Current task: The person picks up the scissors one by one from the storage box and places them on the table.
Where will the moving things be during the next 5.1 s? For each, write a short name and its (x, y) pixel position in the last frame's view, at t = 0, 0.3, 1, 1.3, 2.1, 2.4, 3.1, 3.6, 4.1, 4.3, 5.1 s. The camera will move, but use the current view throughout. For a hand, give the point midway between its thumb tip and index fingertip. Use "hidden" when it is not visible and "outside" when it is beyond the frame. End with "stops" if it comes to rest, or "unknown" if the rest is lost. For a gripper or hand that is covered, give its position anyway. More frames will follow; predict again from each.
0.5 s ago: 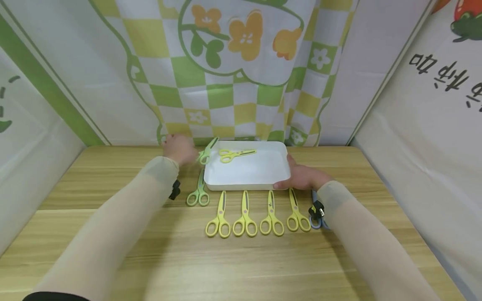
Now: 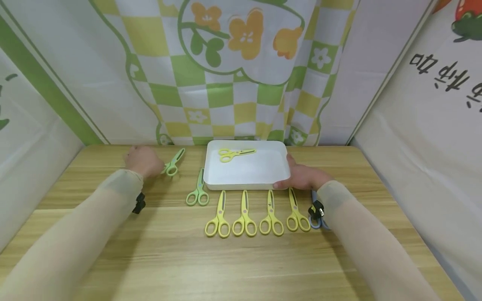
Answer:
green scissors: (173, 164) (162, 172) (172, 190) (177, 192) stops
left hand: (152, 167) (143, 176) (152, 192) (157, 194) (182, 155) (205, 153) (225, 165) (224, 159) (217, 150) (217, 154) (216, 156)

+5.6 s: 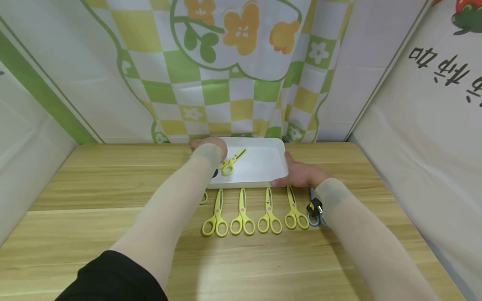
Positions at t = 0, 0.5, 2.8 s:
yellow scissors: (232, 162) (227, 160) (139, 192)
left hand: (211, 150) (205, 159) (117, 198)

